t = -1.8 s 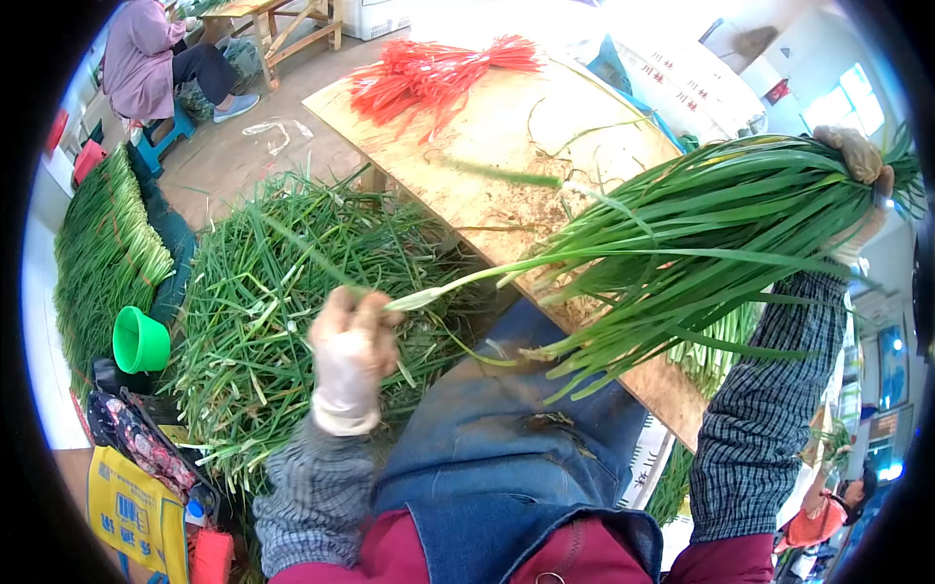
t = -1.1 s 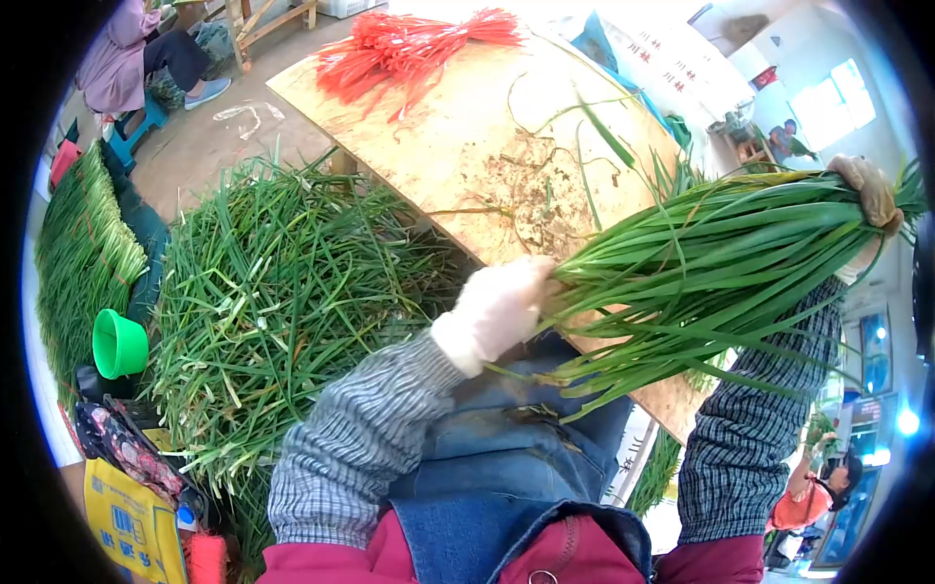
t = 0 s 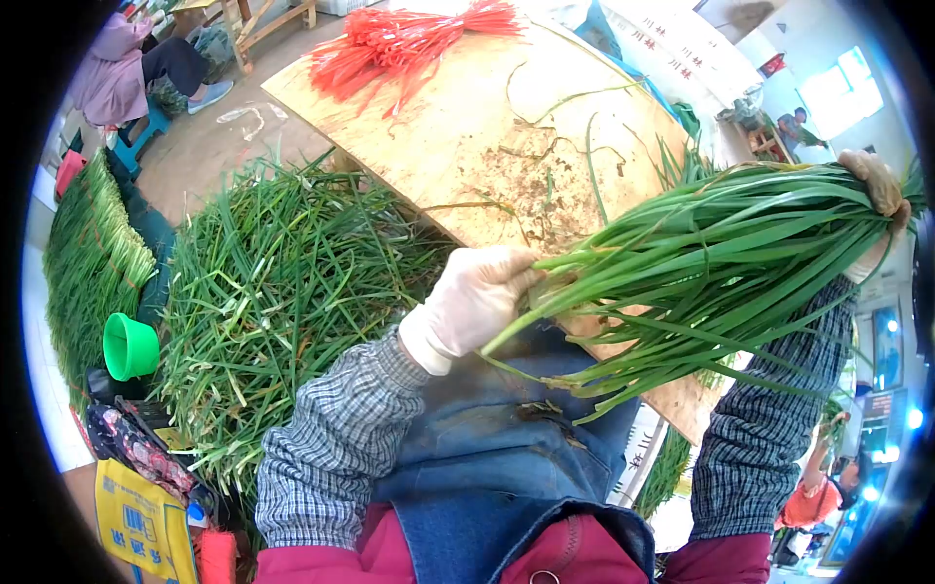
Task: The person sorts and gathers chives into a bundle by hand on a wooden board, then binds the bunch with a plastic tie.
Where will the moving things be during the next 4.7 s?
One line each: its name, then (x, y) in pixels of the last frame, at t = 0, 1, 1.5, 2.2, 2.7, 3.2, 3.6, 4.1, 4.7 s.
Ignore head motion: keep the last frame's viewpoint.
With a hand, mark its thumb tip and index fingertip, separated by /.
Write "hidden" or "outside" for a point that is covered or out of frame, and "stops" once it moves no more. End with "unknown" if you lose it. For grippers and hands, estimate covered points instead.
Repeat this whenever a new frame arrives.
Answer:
large bunch of green chives: (716, 248) (724, 242) (720, 237) (558, 213) (539, 224) (551, 222) (534, 227) (542, 226) (554, 214)
left hand: (540, 283)/(549, 261) (618, 304)/(613, 276) (616, 285)/(617, 265) (406, 236)/(421, 243) (177, 392)/(165, 387) (453, 296)/(449, 281) (232, 363)/(228, 346) (405, 292)/(402, 283) (441, 217)/(434, 216)
right hand: (906, 211)/(895, 215) (901, 199)/(880, 179) (875, 151)/(863, 152) (697, 86)/(688, 89) (673, 115)/(664, 121) (669, 110)/(671, 132) (663, 108)/(657, 125) (675, 118)/(664, 122) (673, 120)/(669, 124)

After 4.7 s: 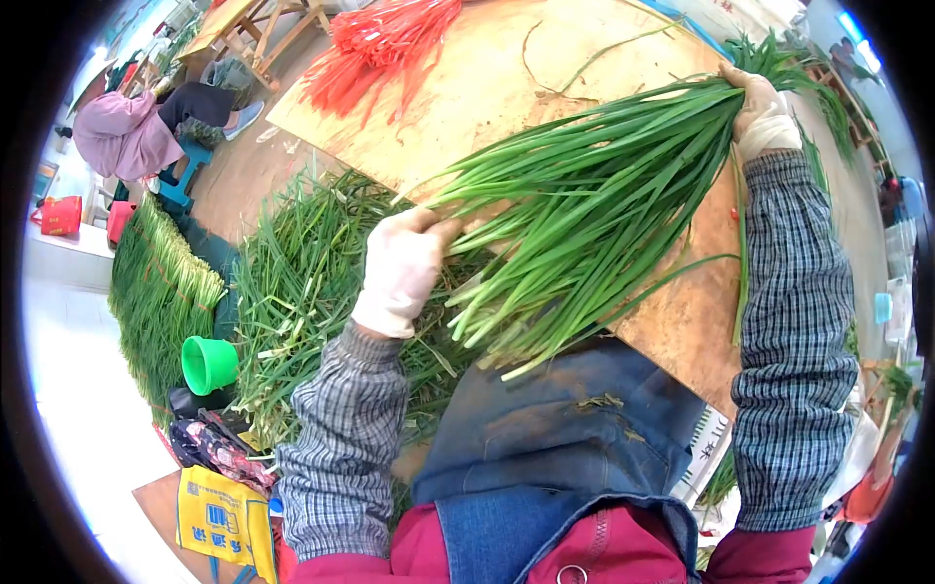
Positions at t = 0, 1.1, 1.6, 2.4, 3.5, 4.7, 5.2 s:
large bunch of green chives: (599, 197) (592, 205) (595, 205) (594, 206) (580, 194) stops
left hand: (460, 228)/(457, 224) (448, 251)/(445, 236) (445, 229)/(450, 226) (434, 271)/(431, 261) (461, 320)/(440, 277) (572, 395)/(577, 380) (524, 316)/(515, 303)
right hand: (723, 63)/(720, 68) (715, 53)/(707, 57) (714, 60)/(707, 71) (720, 59)/(717, 64) (672, 44)/(669, 52) (580, 313)/(566, 323) (598, 318)/(573, 326)

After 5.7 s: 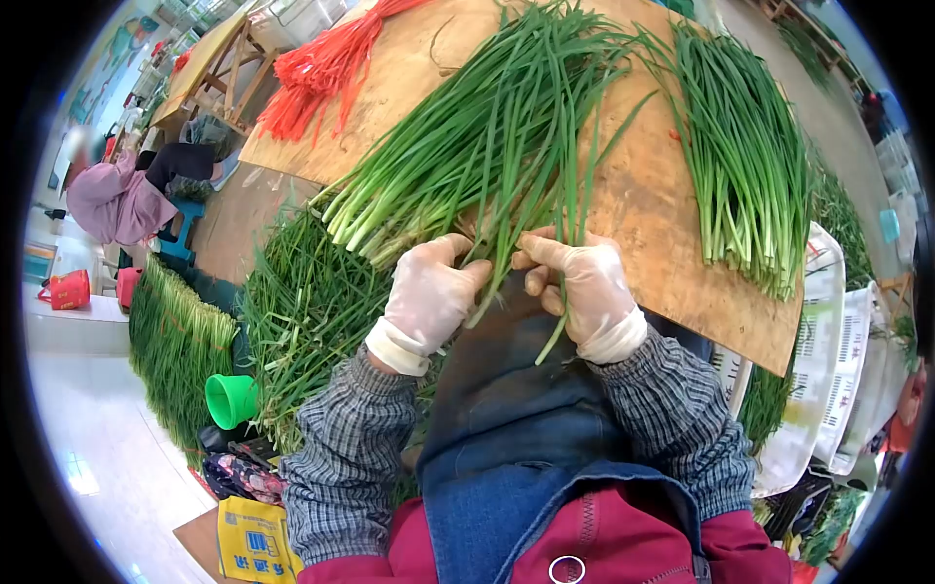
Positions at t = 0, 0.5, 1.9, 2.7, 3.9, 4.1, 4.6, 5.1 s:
small bunch of green chives: (571, 212) (560, 202) (568, 201) (579, 200) (606, 222) (611, 219) (598, 219) (596, 210)
left hand: (488, 265)/(478, 257) (466, 248)/(472, 247) (522, 300)/(511, 302) (538, 301)/(538, 294) (424, 332)/(420, 319) (497, 260)/(453, 251) (292, 374)/(297, 366) (353, 324)/(338, 297)
right hand: (530, 238)/(528, 245) (513, 239)/(523, 239) (534, 241)/(539, 237) (548, 256)/(551, 247) (612, 248)/(588, 239) (629, 230)/(596, 236) (618, 225)/(576, 230) (585, 233)/(553, 235)

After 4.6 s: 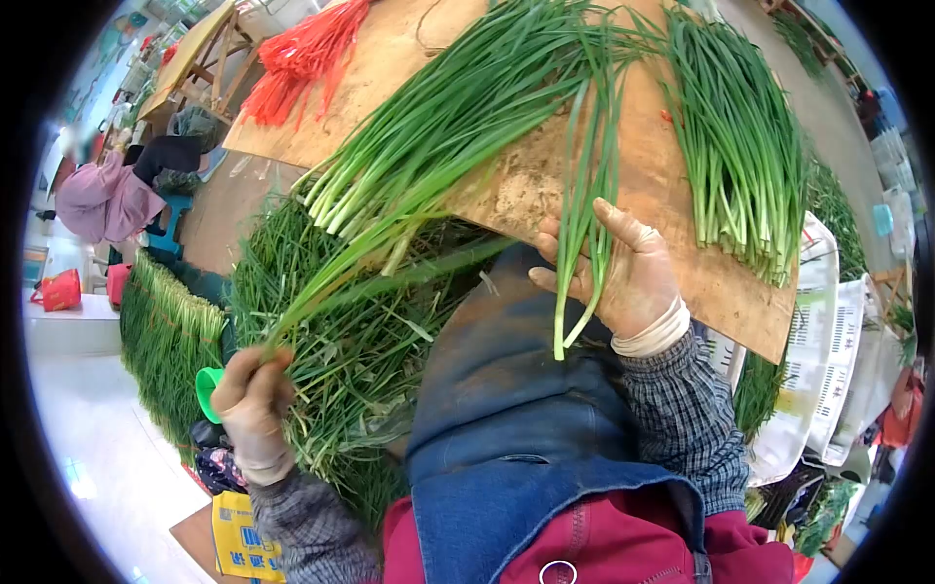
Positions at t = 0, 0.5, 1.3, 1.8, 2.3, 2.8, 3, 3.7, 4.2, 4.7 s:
small bunch of green chives: (587, 197) (586, 188) (531, 164) (558, 166) (518, 167) (536, 166) (536, 165) (556, 172) (561, 176) (597, 183)
left hand: (272, 363)/(277, 354) (333, 309)/(317, 281) (442, 238)/(430, 231) (348, 190)/(362, 201) (428, 232)/(434, 226) (174, 387)/(178, 370) (214, 374)/(201, 358) (236, 330)/(249, 332) (506, 231)/(507, 244) (492, 219)/(494, 230)
right hand: (609, 204)/(565, 209) (573, 212)/(540, 213) (481, 198)/(480, 197) (536, 199)/(525, 193) (486, 196)/(490, 207) (507, 192)/(520, 205) (509, 191)/(519, 207) (527, 192)/(538, 212) (525, 210)/(524, 227) (563, 210)/(565, 229)

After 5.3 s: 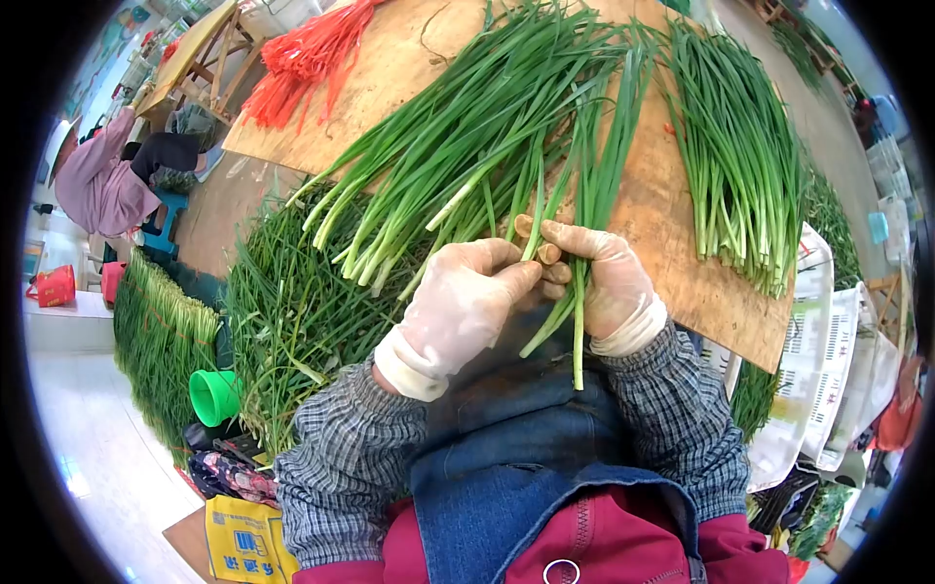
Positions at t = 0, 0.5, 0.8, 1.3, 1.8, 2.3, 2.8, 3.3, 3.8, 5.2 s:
small bunch of green chives: (593, 197) (588, 196) (600, 197) (583, 199) (585, 193) (586, 193) (582, 183) (600, 196) (543, 209) (558, 212)
left hand: (541, 266)/(542, 269) (557, 276)/(541, 275) (535, 237)/(542, 250) (503, 260)/(497, 268) (457, 293)/(466, 295) (266, 406)/(259, 390) (481, 291)/(476, 278) (398, 288)/(394, 272) (245, 399)/(241, 391) (220, 392)/(213, 385)
right hand: (551, 224)/(527, 227) (554, 229)/(546, 240) (561, 231)/(549, 241) (546, 233)/(542, 237) (548, 225)/(545, 225) (569, 225)/(556, 225) (550, 216)/(543, 218) (574, 225)/(554, 217) (497, 249)/(488, 257) (530, 255)/(499, 226)

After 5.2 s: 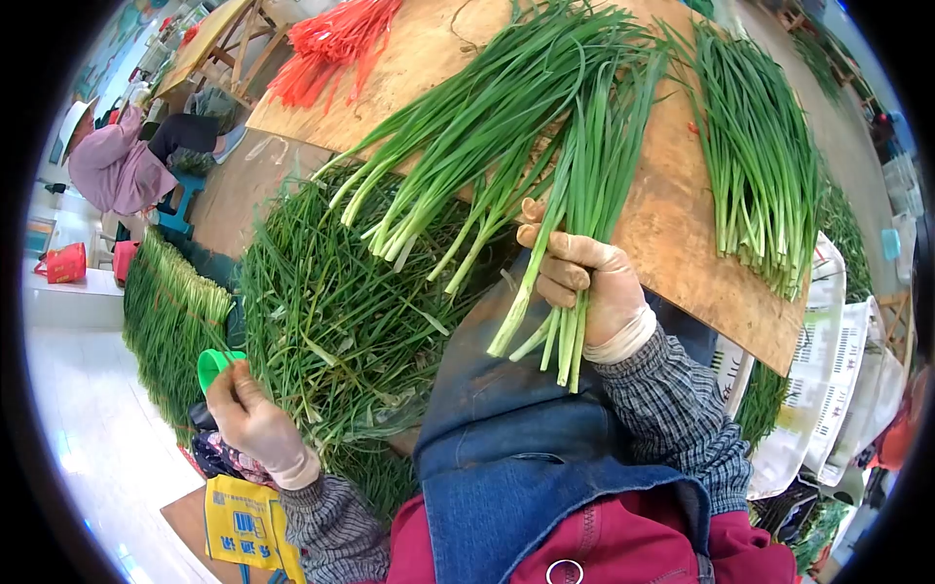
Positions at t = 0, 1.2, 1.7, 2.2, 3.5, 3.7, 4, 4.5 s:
small bunch of green chives: (589, 197) (595, 211) (592, 207) (599, 208) (605, 195) (589, 201) (618, 201) (573, 185)
left hand: (234, 365)/(226, 358) (503, 258)/(515, 273) (471, 254)/(481, 263) (480, 309)/(480, 309) (490, 242)/(481, 228) (493, 244)/(485, 235) (492, 244)/(496, 223) (528, 304)/(527, 283)
right hand: (560, 237)/(529, 209) (549, 251)/(551, 258) (549, 242)/(552, 252) (559, 241)/(551, 246) (573, 228)/(560, 226) (547, 235)/(543, 231) (580, 237)/(573, 231) (527, 210)/(520, 216)

